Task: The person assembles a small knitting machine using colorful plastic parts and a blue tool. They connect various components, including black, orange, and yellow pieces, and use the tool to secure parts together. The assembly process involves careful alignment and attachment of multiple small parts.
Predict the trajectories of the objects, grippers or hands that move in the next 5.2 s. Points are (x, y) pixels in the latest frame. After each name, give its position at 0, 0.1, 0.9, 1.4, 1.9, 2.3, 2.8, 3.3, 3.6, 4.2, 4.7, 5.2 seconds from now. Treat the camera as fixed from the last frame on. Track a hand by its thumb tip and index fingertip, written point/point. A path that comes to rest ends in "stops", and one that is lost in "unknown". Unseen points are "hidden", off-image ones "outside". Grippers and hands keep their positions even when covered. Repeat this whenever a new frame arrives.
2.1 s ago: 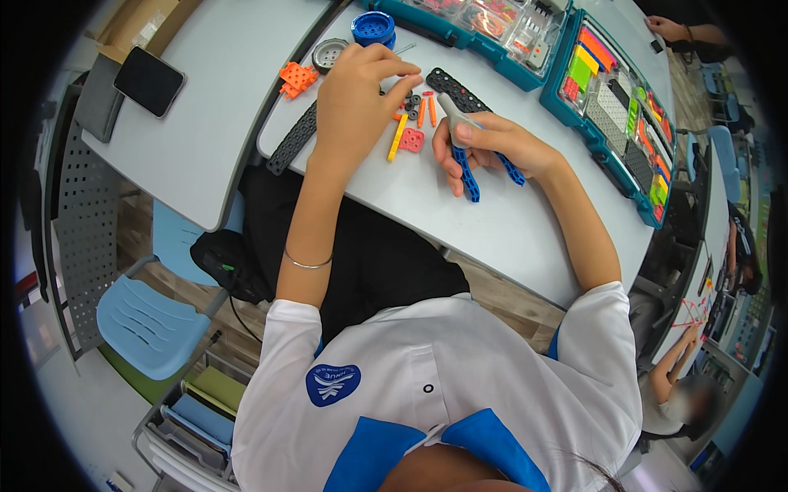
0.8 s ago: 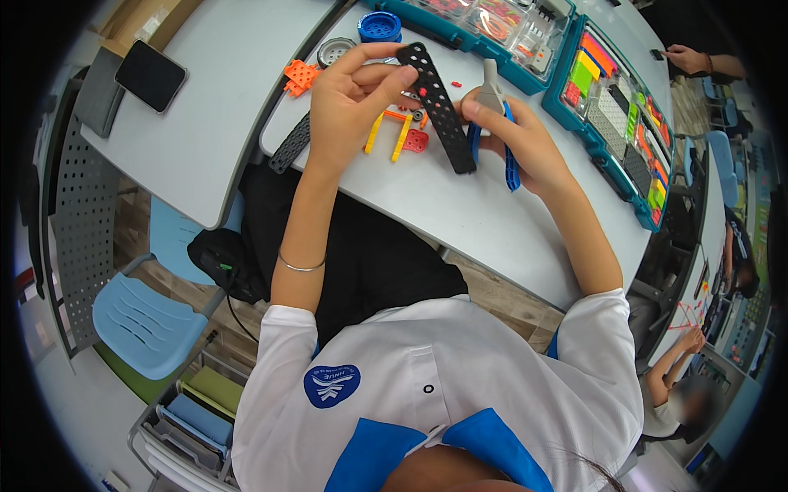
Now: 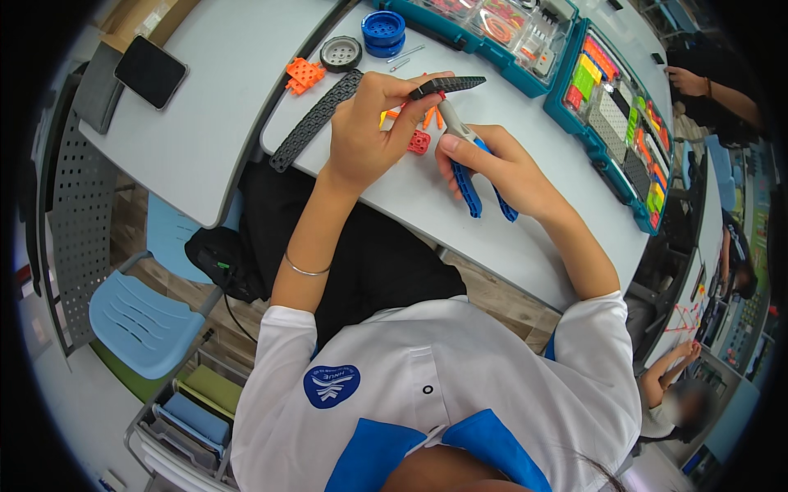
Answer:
gray pliers with blue handles: (465, 143) (468, 139) (467, 140) (488, 118) (473, 124) (473, 124) (470, 143) (487, 129) (564, 131) (505, 114) (486, 96) (465, 102)
long black perforated plate: (446, 86) (450, 90) (442, 85) (281, 88) (333, 93) (309, 123) stops
yellow bent beam: (404, 138) (404, 138) (404, 138) (404, 138) (404, 138) (404, 138) (404, 138) (404, 138) (404, 138) (401, 125) (399, 95) (443, 102)
yellow bent beam: (377, 131) (377, 131) (377, 131) (377, 131) (377, 131) (377, 131) (377, 131) (377, 131) (377, 131) (378, 110) (373, 72) (418, 86)
orange connector rod: (398, 115) (398, 115) (398, 115) (398, 115) (398, 115) (398, 115) (398, 115) (398, 115) (398, 115) (396, 106) (380, 70) (430, 85)
small red pin: (442, 96) (441, 96) (437, 95) (468, 68) (453, 81) (454, 81) (436, 97) (437, 95) (437, 95) (437, 95) hidden hidden
left hand: (432, 100)/(413, 88) (433, 101)/(415, 91) (426, 95)/(413, 91) (254, 58)/(239, 38) (348, 93)/(340, 72) (374, 85)/(371, 63) (420, 102)/(425, 93) (407, 84)/(401, 75) (380, 120)/(363, 105) (381, 118)/(369, 110) (380, 81)/(367, 79) (417, 102)/(404, 77)
right hand: (441, 138)/(446, 172) (443, 135)/(447, 171) (440, 126)/(457, 174) (477, 92)/(459, 130) (465, 104)/(444, 91) (464, 102)/(445, 94) (455, 132)/(449, 148) (491, 115)/(471, 133) (553, 112)/(551, 132) (497, 90)/(512, 114) (491, 72)/(479, 95) (439, 109)/(437, 98)

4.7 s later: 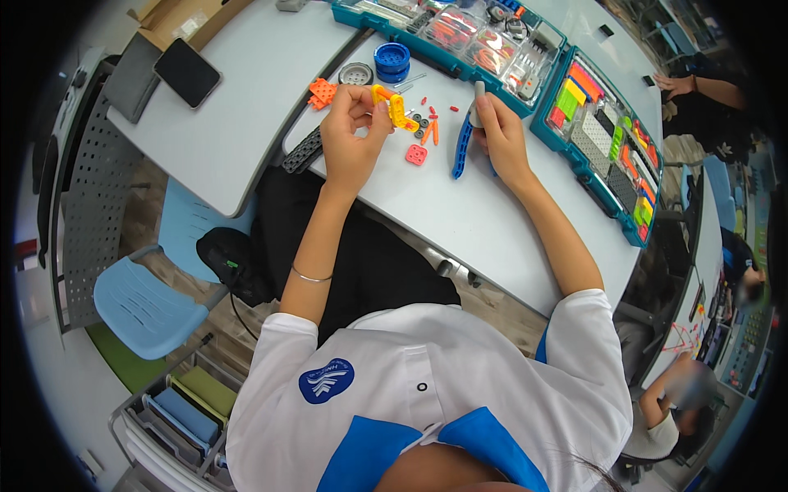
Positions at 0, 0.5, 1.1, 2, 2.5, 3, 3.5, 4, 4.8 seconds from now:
gray pliers with blue handles: (477, 118) (457, 123) (447, 128) (460, 124) (455, 141) (439, 172) stops
yellow bent beam: (400, 114) (437, 122) (431, 136) (437, 139) (405, 115) (420, 123) (423, 128) (415, 123) (372, 112)
yellow bent beam: (379, 95) (416, 108) (413, 117) (375, 165) (373, 162) (371, 159) (369, 157) (378, 152) (379, 151)
orange connector rod: (385, 93) (428, 109) (424, 120) hidden hidden hidden hidden hidden (403, 161)
left hand: (386, 103)/(375, 101) (416, 123)/(406, 100) (412, 121)/(413, 115) (364, 119)/(377, 143) (389, 118)/(404, 122) (399, 132)/(410, 120) (406, 147)/(413, 124) (398, 136)/(409, 134) (402, 135)/(387, 139)
right hand: (480, 97)/(471, 118) (435, 129)/(434, 120) (428, 130)/(423, 130) (443, 116)/(431, 129) (443, 130)/(434, 146) (426, 166)/(429, 186) (420, 169)/(424, 189) (418, 164)/(426, 183) (424, 167)/(433, 190)

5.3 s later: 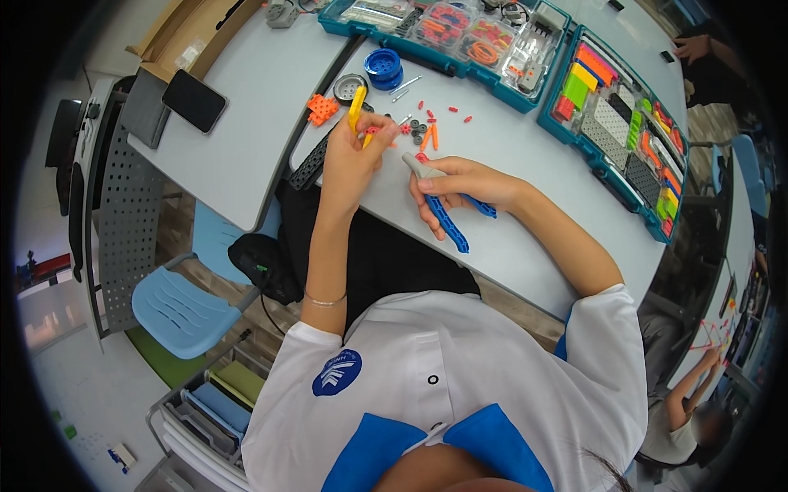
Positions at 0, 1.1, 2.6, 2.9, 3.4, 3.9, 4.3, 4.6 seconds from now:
gray pliers with blue handles: (433, 184) (433, 172) (455, 144) (454, 144) (442, 166) (434, 189) (433, 202) (434, 200)
yellow bent beam: (357, 107) (357, 100) (279, 146) (315, 141) (352, 144) (346, 146) (357, 140) (354, 145)
yellow bent beam: (368, 139) (378, 148) (315, 160) (346, 160) (386, 153) (388, 153) (394, 161) (393, 168)
orange connector rod: hidden (392, 153) (433, 130) (421, 109) (413, 89) stops
left hand: (395, 126)/(375, 129) (367, 111)/(390, 125) (309, 150)/(306, 154) (346, 160)/(334, 155) (375, 151)/(380, 151) (382, 156)/(368, 156) (385, 161)/(368, 162) (383, 166)/(364, 164)
right hand: (417, 183)/(425, 203) (423, 156)/(421, 186) (440, 129)/(421, 140) (447, 122)/(412, 128) (420, 178)/(414, 173) (416, 207)/(416, 205) (418, 222)/(422, 220) (419, 222)/(423, 218)

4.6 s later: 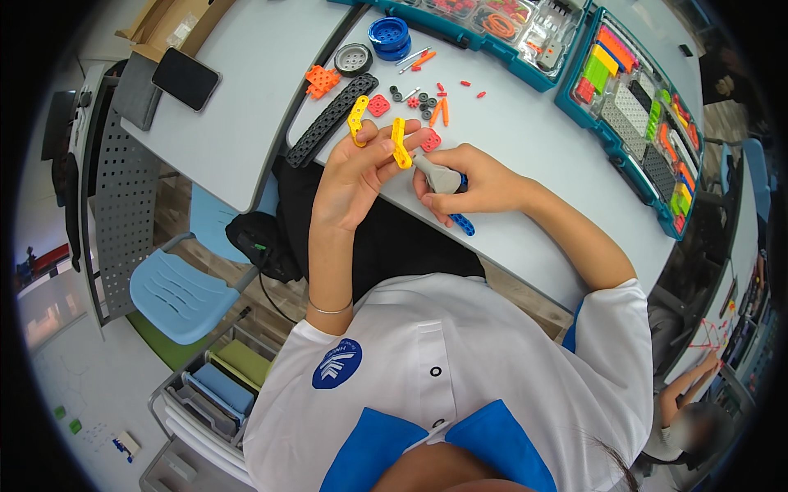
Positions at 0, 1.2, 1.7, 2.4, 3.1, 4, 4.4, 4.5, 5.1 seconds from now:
gray pliers with blue handles: (443, 180) (442, 186) (442, 192) (445, 193) (459, 133) (458, 133) (456, 134) (456, 135) (464, 130)
yellow bent beam: (357, 118) (361, 118) (384, 117) (336, 111) (300, 129) (310, 123) (368, 118) (385, 121) (424, 106)
yellow bent beam: (400, 144) (405, 146) (402, 173) (336, 168) (322, 176) (340, 161) (359, 158) (365, 156) (362, 132)
small red pin: hidden hidden hidden (404, 182) (437, 91) hidden hidden hidden hidden
left hand: (388, 142)/(367, 140) (392, 136)/(367, 144) (411, 132)/(402, 146) (347, 123)/(344, 150) (319, 133)/(322, 153) (323, 134)/(333, 139) (377, 135)/(378, 122) (383, 139)/(377, 121) (367, 141)/(356, 111)
right hand: (427, 203)/(431, 199) (430, 210)/(428, 206) (426, 210)/(415, 201) (430, 216)/(425, 209) (451, 105)/(427, 112) (447, 111)/(425, 90) (446, 115)/(417, 102) (445, 115)/(417, 102) (459, 111)/(429, 96)

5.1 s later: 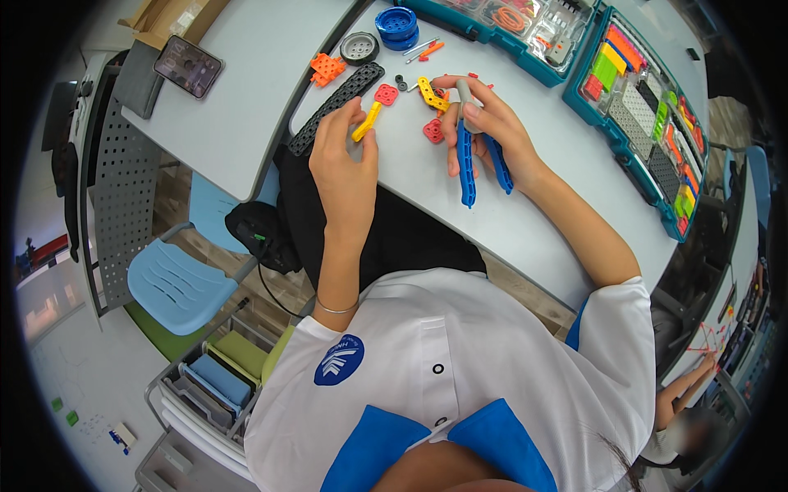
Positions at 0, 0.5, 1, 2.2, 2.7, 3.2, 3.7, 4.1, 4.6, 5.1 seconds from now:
gray pliers with blue handles: (472, 122) (483, 112) (482, 112) (475, 116) (489, 110) (493, 114) (493, 120) (492, 121) (526, 99) (500, 80)
yellow bent beam: (431, 96) (435, 97) (359, 117) (362, 111) (355, 113) (345, 128) stops
yellow bent beam: (367, 122) (353, 134) (353, 134) (377, 121) (368, 120) (362, 127) stops
red square block: (435, 130) (435, 130) (435, 130) (435, 130) (435, 130) (389, 116) (381, 120) stops
left hand: (372, 131)/(361, 100) (432, 113)/(437, 94) (369, 125)/(357, 112) (368, 133)/(368, 116) (381, 132)/(371, 112) (391, 132)/(385, 112) (406, 112)/(400, 89) (442, 108)/(437, 84) (420, 98)/(418, 81) (443, 80)/(444, 68)
right hand: (467, 102)/(436, 87) (484, 87)/(450, 77) (480, 89)/(447, 80) (466, 101)/(444, 89) (492, 84)/(458, 84) (490, 89)/(462, 103) (488, 92)/(467, 114) (488, 92)/(466, 112) (497, 97)/(508, 85) (483, 87)/(489, 65)

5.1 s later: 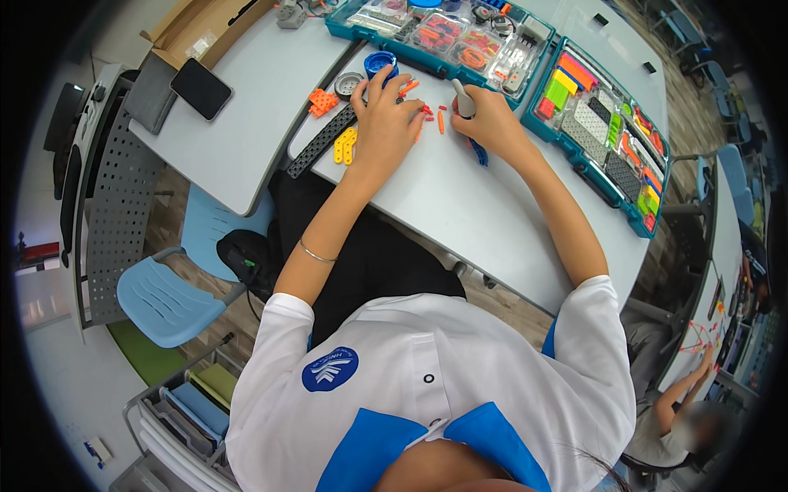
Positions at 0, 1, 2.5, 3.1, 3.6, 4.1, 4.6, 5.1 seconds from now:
gray pliers with blue handles: (467, 111) (448, 107) (480, 127) (478, 126) (484, 130) stops
long black perforated plate: (323, 139) (323, 139) (323, 139) (323, 139) (323, 139) (323, 139) (316, 139) (346, 147)
left hand: (420, 114)/(421, 104) (398, 111)/(394, 98) (414, 84)/(414, 81) (427, 97)/(427, 93) (360, 142)/(348, 124) (355, 160)/(333, 140) (319, 160)/(297, 146) (339, 178)/(313, 157)
right hand: (454, 119)/(459, 101) (433, 121)/(445, 93) (470, 133)/(479, 115) (475, 129)/(478, 108) (419, 148)/(414, 133) (416, 122)/(413, 111) (395, 151)/(384, 132) (411, 136)/(404, 126)

